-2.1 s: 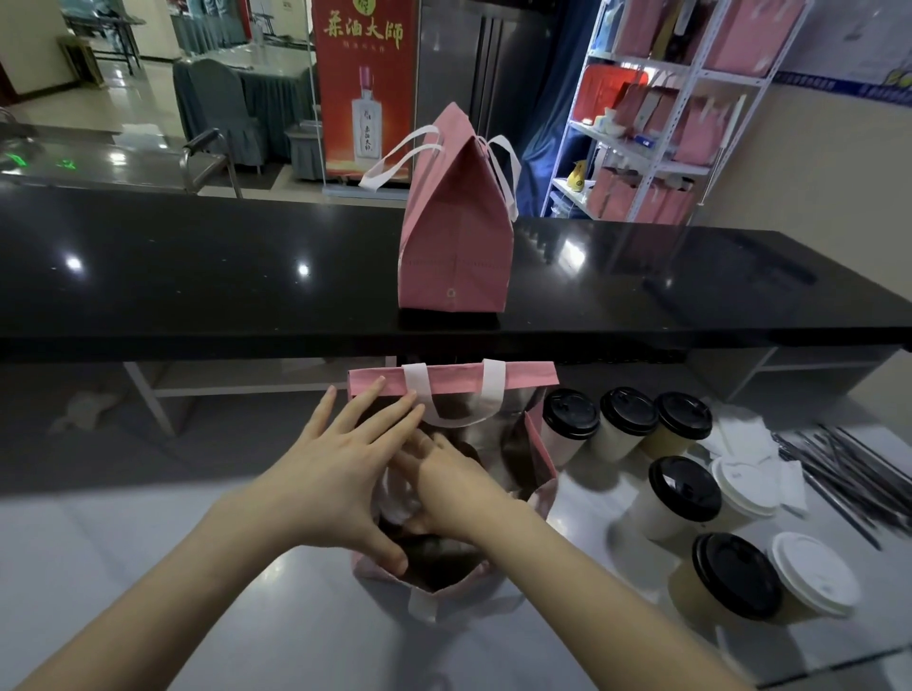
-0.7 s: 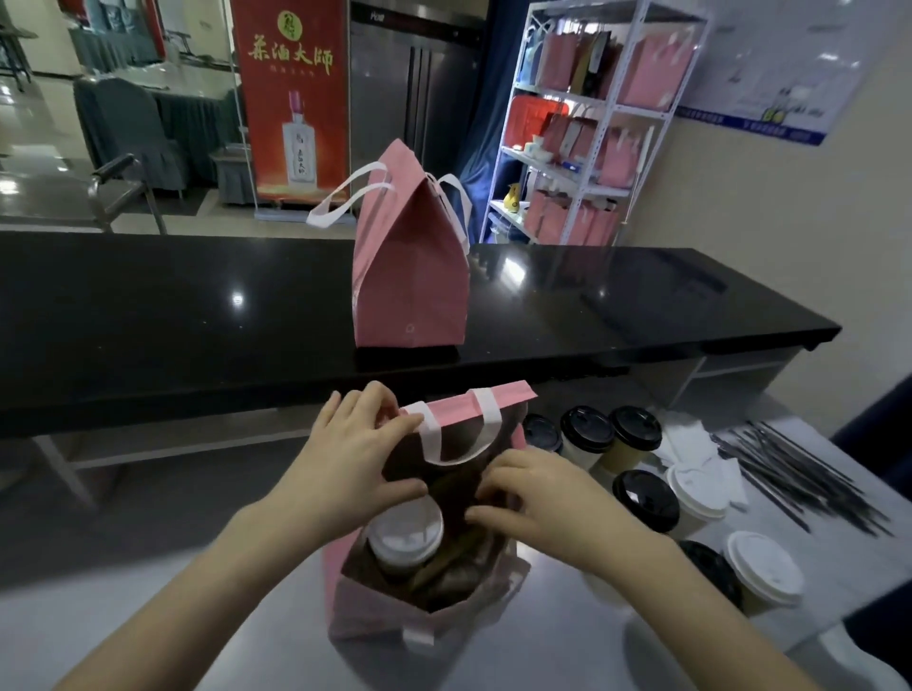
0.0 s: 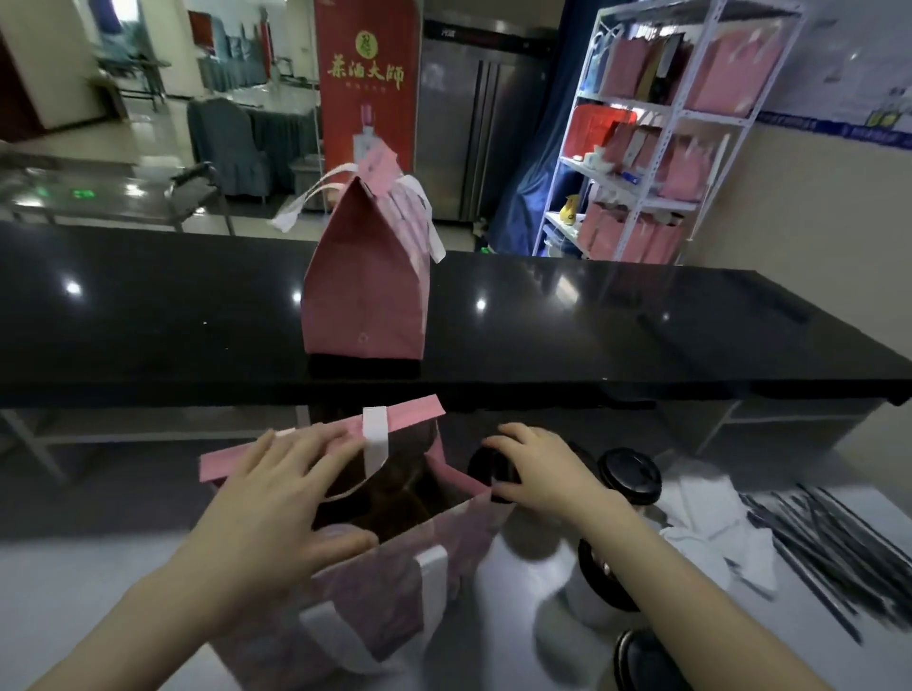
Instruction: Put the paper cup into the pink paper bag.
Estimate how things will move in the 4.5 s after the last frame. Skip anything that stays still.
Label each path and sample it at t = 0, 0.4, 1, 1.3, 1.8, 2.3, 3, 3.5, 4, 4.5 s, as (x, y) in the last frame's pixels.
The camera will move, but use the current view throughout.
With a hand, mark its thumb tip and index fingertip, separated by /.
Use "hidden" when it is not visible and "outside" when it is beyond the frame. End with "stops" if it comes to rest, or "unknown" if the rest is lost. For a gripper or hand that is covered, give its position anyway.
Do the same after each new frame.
pink paper bag with white handles: (363, 549) (357, 563) (362, 559) (365, 557) (370, 549) (367, 554) (380, 552) (369, 555) (377, 551) (384, 538)
white paper cup with black lid: (494, 477) (493, 478) (417, 478) (399, 549) (353, 528) (343, 532) (378, 565) (365, 566) (357, 566) (356, 562)
left hand: (384, 535)/(368, 424) (413, 582)/(351, 436) (411, 581)/(380, 449) (343, 610)/(331, 466) (358, 650)/(316, 462) (351, 637)/(306, 463) (370, 642)/(322, 462) (370, 640)/(330, 463) (369, 641)/(338, 461) (324, 639)/(334, 534)
right hand: (493, 483)/(485, 437) (499, 506)/(470, 440) (451, 513)/(389, 400) (433, 573)/(367, 485) (398, 519)/(339, 470) (381, 528)/(323, 480) (395, 602)/(375, 517) (388, 587)/(374, 520) (390, 569)/(361, 516) (476, 511)/(458, 506)

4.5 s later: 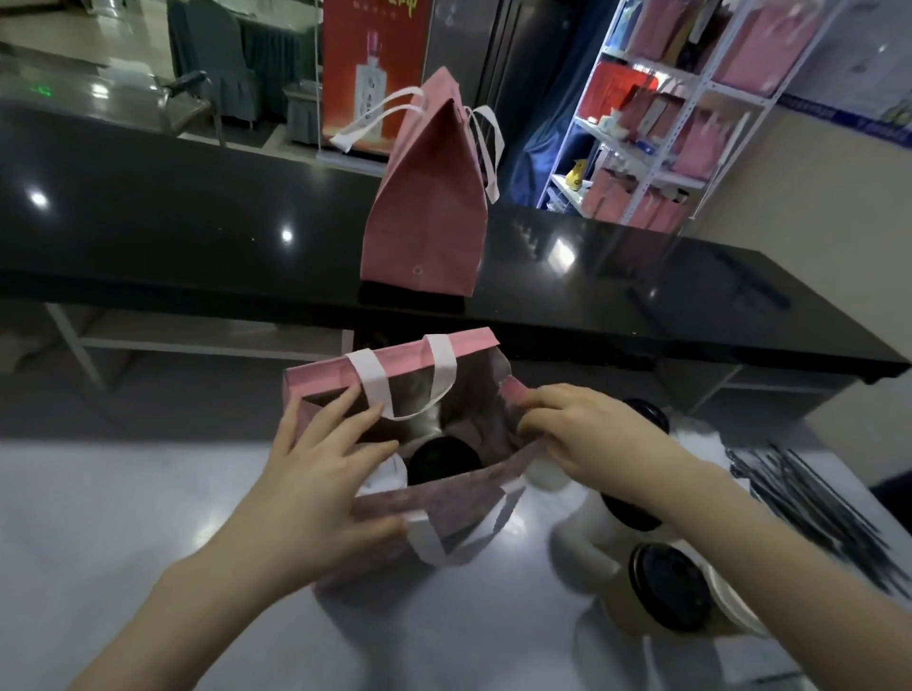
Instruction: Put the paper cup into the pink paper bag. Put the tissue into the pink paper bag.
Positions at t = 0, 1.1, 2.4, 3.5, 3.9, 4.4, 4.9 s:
pink paper bag with white handles: (413, 463) (361, 465) (361, 465) (361, 465) (361, 465) (361, 465) (400, 470)
white tissue: (720, 470) (720, 470) (702, 473) (730, 443) (691, 408) (524, 368) (396, 452)
left hand: (426, 519)/(416, 440) (760, 464)/(754, 454) (725, 466)/(712, 456) (736, 422)/(732, 417) (734, 413)/(706, 381) (516, 396)/(519, 353) (401, 494)/(359, 368)
right hand: (540, 431)/(518, 427) (778, 479)/(764, 472) (727, 477)/(730, 478) (775, 435)/(773, 429) (725, 412)/(723, 380) (556, 370)/(561, 364) (426, 435)/(416, 427)

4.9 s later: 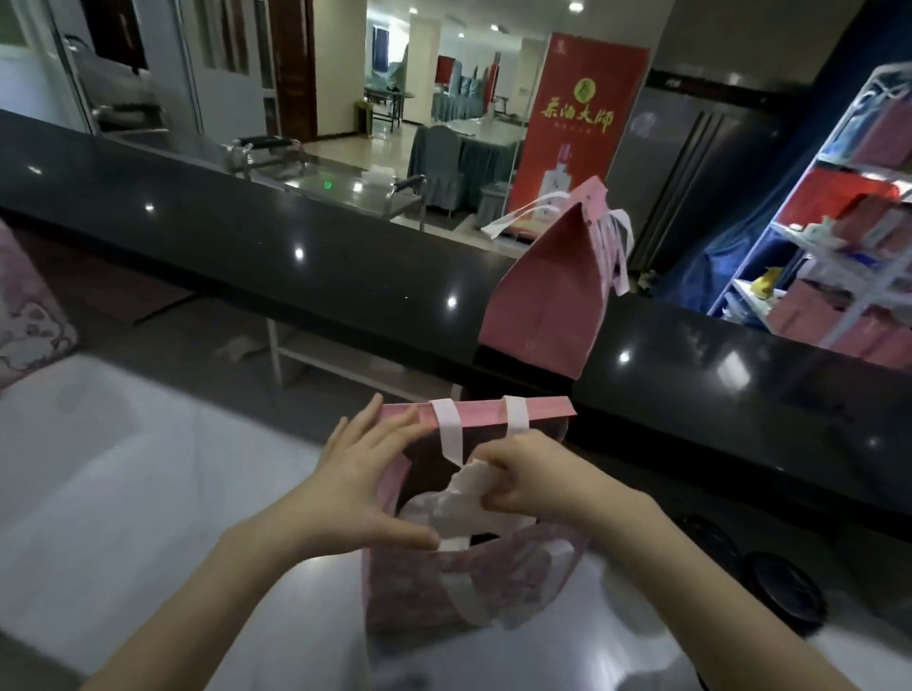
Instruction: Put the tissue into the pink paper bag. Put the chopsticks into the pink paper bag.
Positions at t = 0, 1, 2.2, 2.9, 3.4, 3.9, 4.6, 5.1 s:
pink paper bag with white handles: (470, 534) (626, 528) (626, 528) (626, 528) (626, 528) (626, 528) (499, 534) (495, 539)
white tissue: (459, 506) hidden hidden hidden hidden hidden (495, 504) (495, 504)
wrapped black chopsticks: hidden hidden outside outside outside (700, 490) (483, 479) hidden
left hand: (440, 539)/(439, 413) (861, 613)/(874, 612) outside outside outside (673, 485)/(695, 479) (436, 538)/(456, 448) (429, 525)/(455, 445)
right hand: (487, 497)/(480, 485) outside outside outside outside (739, 521)/(720, 471) (538, 482)/(525, 470) (539, 501)/(514, 466)

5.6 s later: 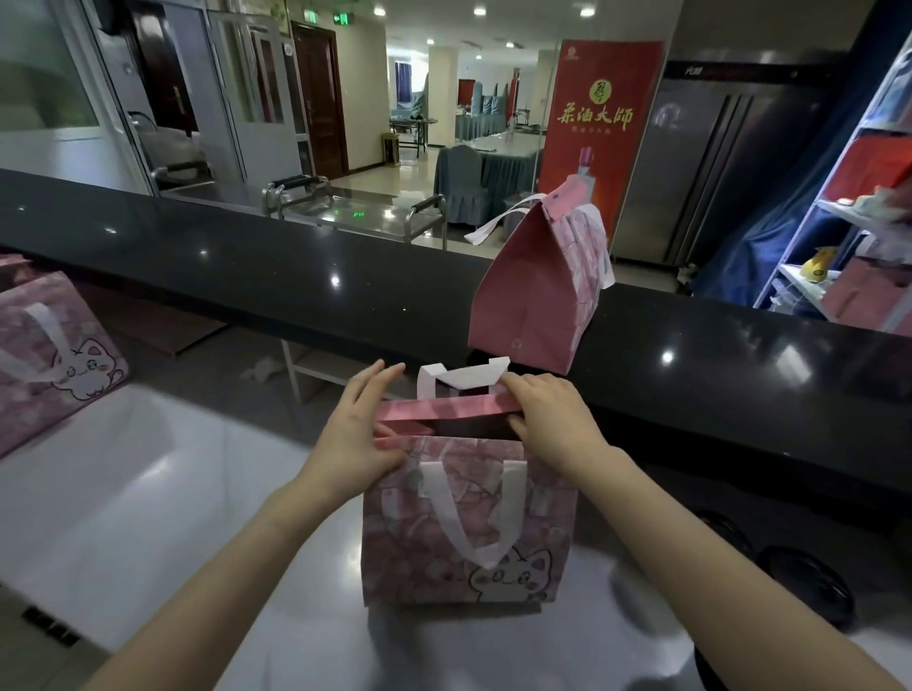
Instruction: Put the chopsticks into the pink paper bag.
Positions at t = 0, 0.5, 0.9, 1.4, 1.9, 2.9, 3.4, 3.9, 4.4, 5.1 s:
pink paper bag with white handles: (467, 506) (464, 519) (463, 527) (463, 531) (465, 538) (461, 541) (463, 536) (468, 544) (475, 584) (448, 612)
left hand: (407, 457)/(412, 368) (398, 452)/(406, 445) (391, 456)/(397, 450) (378, 482)/(391, 468) (392, 467)/(395, 448) (450, 467)/(448, 464) (378, 469)/(388, 464) (378, 502)/(385, 500) (461, 668)/outside outside
right hand: (512, 412)/(498, 379) (512, 445)/(511, 434) (546, 478)/(524, 439) (539, 498)/(539, 475) (554, 466)/(540, 465) (478, 465)/(470, 463) (548, 474)/(537, 466) (548, 487)/(573, 439) outside/(514, 619) outside

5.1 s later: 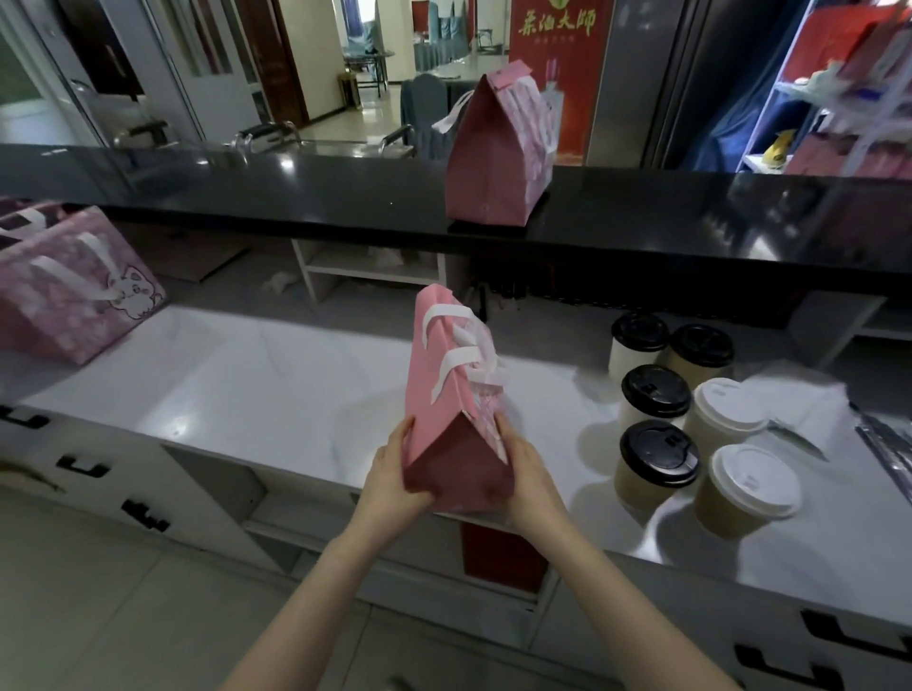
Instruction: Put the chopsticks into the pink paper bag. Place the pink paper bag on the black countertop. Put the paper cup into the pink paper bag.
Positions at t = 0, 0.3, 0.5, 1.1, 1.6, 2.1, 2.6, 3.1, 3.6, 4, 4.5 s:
pink paper bag with white handles: (456, 406) (423, 387) (377, 345) (337, 187) (390, 176) (413, 170) (404, 157) stops
pink paper bag with white handles: (83, 285) (83, 285) (83, 285) (83, 285) (83, 285) (83, 285) (83, 285) (83, 285) (75, 292) (106, 289) (295, 304)
left hand: (436, 494)/(412, 418) (400, 448)/(385, 387) (341, 405)/(320, 345) (279, 219)/(264, 166) (336, 201)/(336, 160) (363, 190)/(367, 149) (322, 197)/(320, 171) (72, 235)/(68, 235) (7, 258)/(3, 250) (9, 259)/(3, 249) (201, 269)/(196, 259)
right hand: (474, 495)/(496, 407) (445, 450)/(447, 379) (395, 404)/(399, 336) (332, 230)/(324, 163) (384, 210)/(382, 150) (414, 196)/(418, 157) (348, 172)/(347, 135) (134, 223)/(131, 215) (75, 247)/(39, 233) (93, 233)/(88, 236) (283, 264)/(276, 262)

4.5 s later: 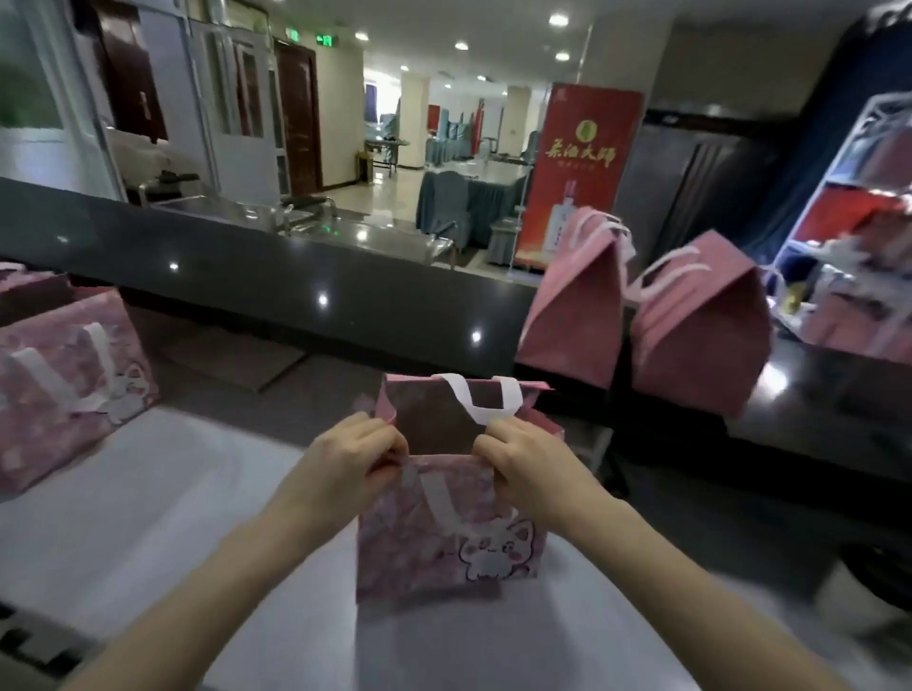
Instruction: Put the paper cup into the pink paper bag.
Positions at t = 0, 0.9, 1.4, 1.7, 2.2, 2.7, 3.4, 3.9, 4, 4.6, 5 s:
pink paper bag with white handles: (453, 492) (742, 546) (735, 555) (765, 577) (782, 589) (776, 591) (777, 594) (770, 589) (769, 587) (747, 578) (773, 582)
white paper cup with black lid: outside outside outside outside outside (827, 551) (746, 587) (690, 587) (689, 585) (663, 574) (724, 569)
left hand: (396, 476)/(400, 466) (729, 522)/(722, 510) (744, 530)/(749, 460) (773, 600)/(789, 494) (802, 622)/(804, 505) (795, 617)/(800, 507) (776, 657)/(792, 502) (760, 651)/(763, 491) (759, 650)/(758, 490) (736, 632)/(738, 483) (772, 602)/(811, 485)
right hand: (502, 474)/(492, 469) (816, 551)/(798, 526) outside outside outside (887, 601)/(843, 502) (810, 641)/(765, 545) (730, 619)/(696, 538) (731, 615)/(700, 536) (696, 598)/(669, 532) (770, 591)/(743, 546)

